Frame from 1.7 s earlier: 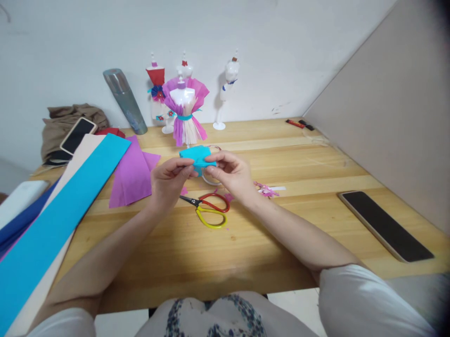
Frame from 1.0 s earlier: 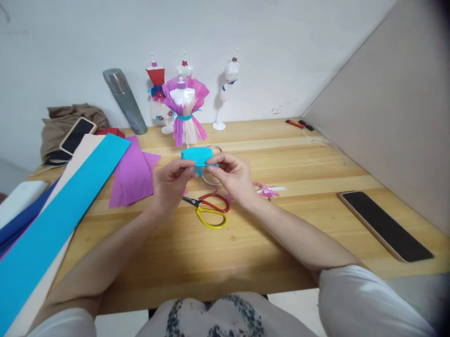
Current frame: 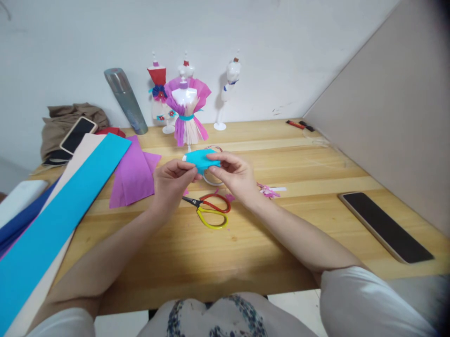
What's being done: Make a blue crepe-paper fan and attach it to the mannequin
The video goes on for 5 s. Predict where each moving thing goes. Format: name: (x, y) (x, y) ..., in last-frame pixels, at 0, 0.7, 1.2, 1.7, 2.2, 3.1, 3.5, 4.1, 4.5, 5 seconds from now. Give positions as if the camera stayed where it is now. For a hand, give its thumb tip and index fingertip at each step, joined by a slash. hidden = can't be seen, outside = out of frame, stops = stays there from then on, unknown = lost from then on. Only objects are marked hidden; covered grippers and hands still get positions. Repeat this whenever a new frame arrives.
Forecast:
right hand: (206, 169)/(206, 160) (205, 168)/(206, 163) (208, 167)/(206, 162) (206, 167)/(209, 164) (205, 167)/(210, 163) (206, 169)/(211, 165) (209, 167)/(216, 166) (209, 167)/(208, 161) (208, 167)/(207, 160) (211, 165)/(207, 164)

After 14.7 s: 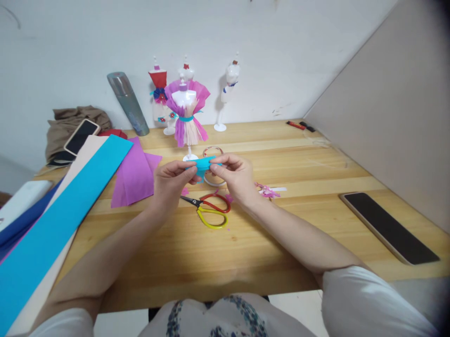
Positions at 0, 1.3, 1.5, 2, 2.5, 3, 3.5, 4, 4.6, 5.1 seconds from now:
right hand: (207, 166)/(210, 165) (207, 168)/(212, 168) (208, 168)/(210, 165) (205, 168)/(203, 160) (208, 166)/(205, 165) (206, 168)/(212, 167) (208, 168)/(216, 168) (210, 168)/(205, 164) (210, 167)/(202, 164) (207, 168)/(208, 166)

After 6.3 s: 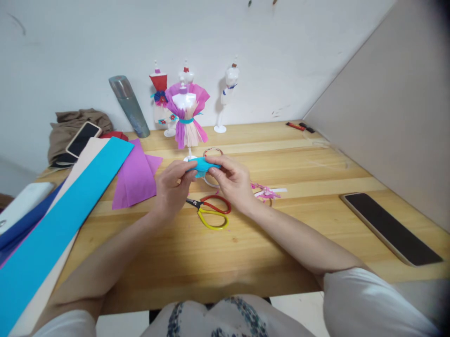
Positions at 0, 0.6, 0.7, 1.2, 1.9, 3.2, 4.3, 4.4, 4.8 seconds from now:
left hand: (196, 170)/(200, 166) (195, 169)/(199, 167) (194, 170)/(199, 168) (197, 170)/(194, 169) (202, 171)/(195, 170) (197, 170)/(196, 157) (207, 175)/(197, 159) stops
right hand: (209, 168)/(202, 161) (210, 168)/(202, 165) (211, 168)/(203, 166) (211, 168)/(206, 166) (211, 169)/(208, 167) (209, 168)/(202, 162) (209, 170)/(202, 164) (209, 171)/(202, 164) (204, 176)/(198, 165)

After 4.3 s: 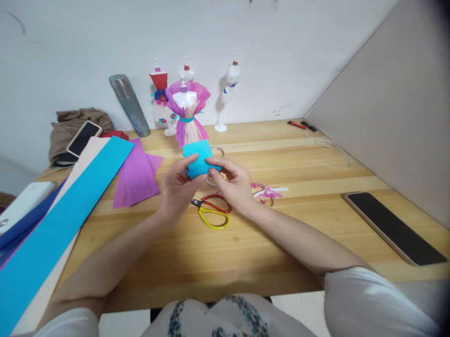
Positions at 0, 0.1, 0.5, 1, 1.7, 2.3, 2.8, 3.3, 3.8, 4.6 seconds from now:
left hand: (208, 174)/(198, 158) (208, 174)/(198, 157) (208, 174)/(199, 156) (210, 179)/(204, 161) (211, 177)/(205, 164) (206, 174)/(202, 162) (201, 171)/(202, 165) (202, 170)/(201, 167) (200, 171)/(199, 166) (201, 171)/(196, 169)
right hand: (210, 169)/(202, 163) (210, 170)/(202, 163) (205, 175)/(199, 164) (205, 174)/(203, 166) (208, 173)/(205, 167) (205, 174)/(201, 166) (207, 171)/(202, 165) (207, 171)/(202, 166) (207, 169)/(204, 168) (205, 170)/(210, 168)

